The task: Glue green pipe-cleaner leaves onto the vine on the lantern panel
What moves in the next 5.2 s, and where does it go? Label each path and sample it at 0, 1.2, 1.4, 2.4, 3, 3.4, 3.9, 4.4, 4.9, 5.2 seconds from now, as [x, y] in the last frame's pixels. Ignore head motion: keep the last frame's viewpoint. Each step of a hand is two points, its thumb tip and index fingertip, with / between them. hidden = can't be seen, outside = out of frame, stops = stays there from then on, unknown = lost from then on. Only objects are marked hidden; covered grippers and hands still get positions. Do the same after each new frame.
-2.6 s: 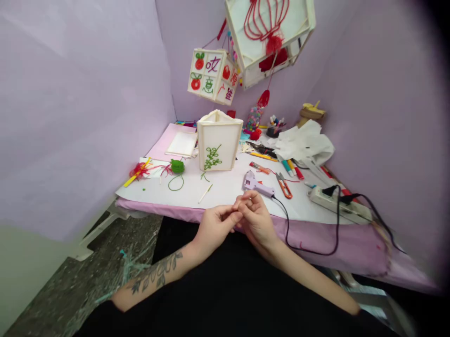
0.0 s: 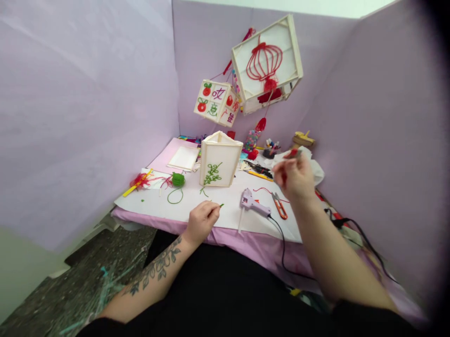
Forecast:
small green pipe-cleaner leaf: [221, 205] [231, 208] [232, 207] [233, 212] [231, 211] [230, 210] [234, 215] [239, 220] [235, 215] [233, 212]
red lighter: [291, 155] [240, 210] [239, 210] [239, 215] [239, 214] [245, 211] [259, 213] [259, 214] [259, 216] [247, 210]
left hand: [219, 209]/[222, 213] [227, 212]/[229, 213] [227, 212]/[230, 213] [228, 214]/[231, 217] [228, 213]/[230, 216] [227, 212]/[229, 217] [237, 218]/[237, 227] [240, 220]/[234, 231] [244, 223]/[235, 230] [234, 214]/[230, 221]
right hand: [288, 156]/[280, 158] [238, 212]/[239, 220] [237, 212]/[238, 220] [235, 217]/[236, 221] [234, 218]/[236, 222] [239, 214]/[234, 211] [242, 216]/[240, 219] [247, 217]/[240, 212] [244, 216]/[240, 219] [244, 212]/[237, 210]

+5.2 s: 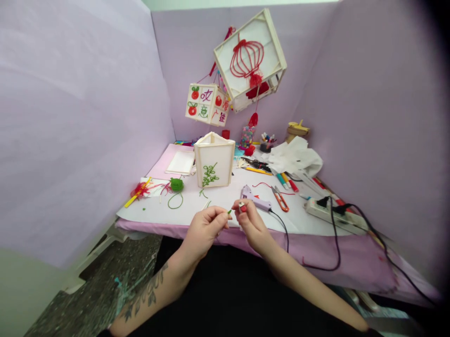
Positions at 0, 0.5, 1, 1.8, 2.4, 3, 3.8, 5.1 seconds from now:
red lighter: [243, 208] [237, 216] [248, 210] [258, 211] [255, 213] [253, 213] [255, 211] [249, 208]
left hand: [230, 213]/[227, 221] [231, 215]/[226, 223] [230, 213]/[226, 222] [232, 218]/[232, 226] [229, 221]/[234, 218] [230, 216]/[232, 223] [234, 222]/[235, 216] [231, 214]/[229, 221]
right hand: [240, 210]/[234, 209] [236, 218]/[235, 219] [242, 215]/[235, 207] [245, 214]/[237, 201] [236, 211]/[237, 215] [236, 211]/[235, 210] [239, 206]/[241, 214] [239, 208]/[234, 203]

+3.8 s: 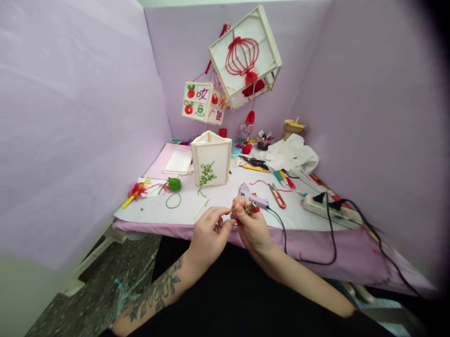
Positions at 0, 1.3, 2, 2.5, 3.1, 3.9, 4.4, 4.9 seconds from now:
triangular lantern with green vine: [211, 160] [211, 160] [211, 160] [211, 160] [211, 160] [210, 160] [212, 148] [226, 173]
small green pipe-cleaner leaf: [233, 214] [229, 216] [218, 212] [217, 212] [216, 206] hidden hidden hidden
red lighter: [252, 209] [246, 206] [263, 198] [270, 181] [241, 174] stops
left hand: [232, 219]/[232, 214] [229, 212]/[227, 219] [219, 212]/[218, 217] [216, 211]/[217, 217] [218, 206]/[217, 210] [214, 212]/[215, 211] [206, 209]/[201, 202] [193, 199]/[216, 198]
right hand: [236, 204]/[239, 211] [236, 206]/[232, 201] [265, 190]/[263, 204] [268, 178]/[268, 187] [238, 178]/[236, 177] [220, 160]/[217, 160] [218, 130]/[217, 129] [229, 145]/[229, 142]

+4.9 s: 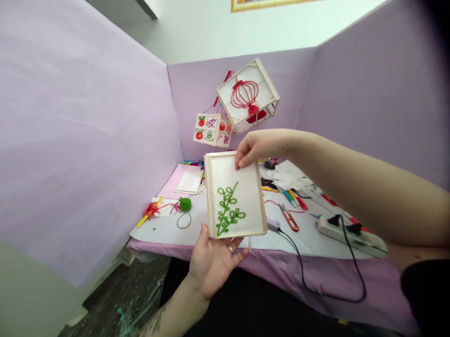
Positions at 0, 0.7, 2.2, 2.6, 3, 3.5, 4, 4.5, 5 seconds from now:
triangular lantern with green vine: [236, 195] [234, 199] [224, 210] [226, 208] [234, 211] stops
lilac hot glue gun: [272, 225] [272, 225] [262, 217] [292, 189] [273, 220] [268, 223] stops
left hand: [205, 219]/[227, 219] [218, 216]/[212, 204] [205, 229]/[196, 213] [206, 225]/[199, 210] [215, 227]/[207, 209] stops
right hand: [237, 169]/[238, 167] [236, 177]/[235, 174] [265, 234]/[262, 214] [290, 201]/[287, 202] [263, 231]/[262, 229] [258, 230]/[260, 235] [257, 227]/[260, 230] [257, 227]/[258, 228] [257, 229]/[261, 233]

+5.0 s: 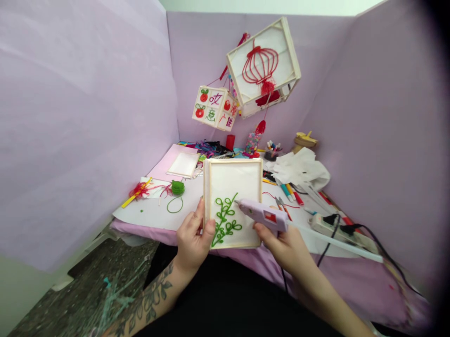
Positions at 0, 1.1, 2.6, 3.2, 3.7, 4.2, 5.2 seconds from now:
triangular lantern with green vine: [233, 203] [233, 204] [211, 200] [223, 201] [223, 201] [224, 202] [213, 200]
small green pipe-cleaner leaf: hidden hidden hidden [229, 196] [229, 196] [228, 195] [215, 193]
left hand: [210, 220]/[203, 199] [210, 219]/[203, 199] [189, 216]/[180, 199] [204, 219]/[194, 199] [205, 221]/[195, 200] [205, 220]/[195, 200] [192, 216]/[180, 200]
right hand: [256, 223]/[258, 227] [266, 227]/[264, 225] [235, 183]/[237, 180] [233, 194]/[233, 197] [233, 194]/[233, 197] [235, 192]/[234, 189] [259, 180]/[261, 177]

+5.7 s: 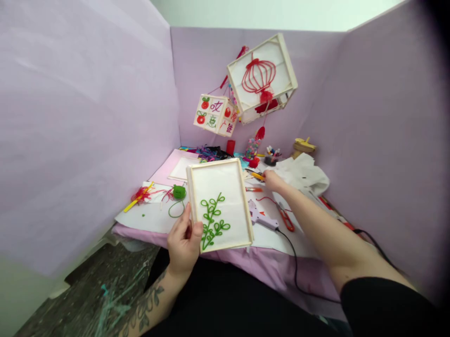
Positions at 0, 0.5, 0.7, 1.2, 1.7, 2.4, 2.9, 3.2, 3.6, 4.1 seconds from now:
small green pipe-cleaner leaf: [221, 198] [226, 200] [229, 202] stops
yellow and black tweezers: [257, 176] [268, 206] [249, 232] [241, 230] stops
left hand: [198, 222]/[189, 204] [202, 223]/[192, 205] [205, 226]/[194, 206] stops
right hand: [258, 177]/[260, 174] [270, 217]/[268, 203] [254, 246]/[248, 228] [245, 239]/[239, 230] stops

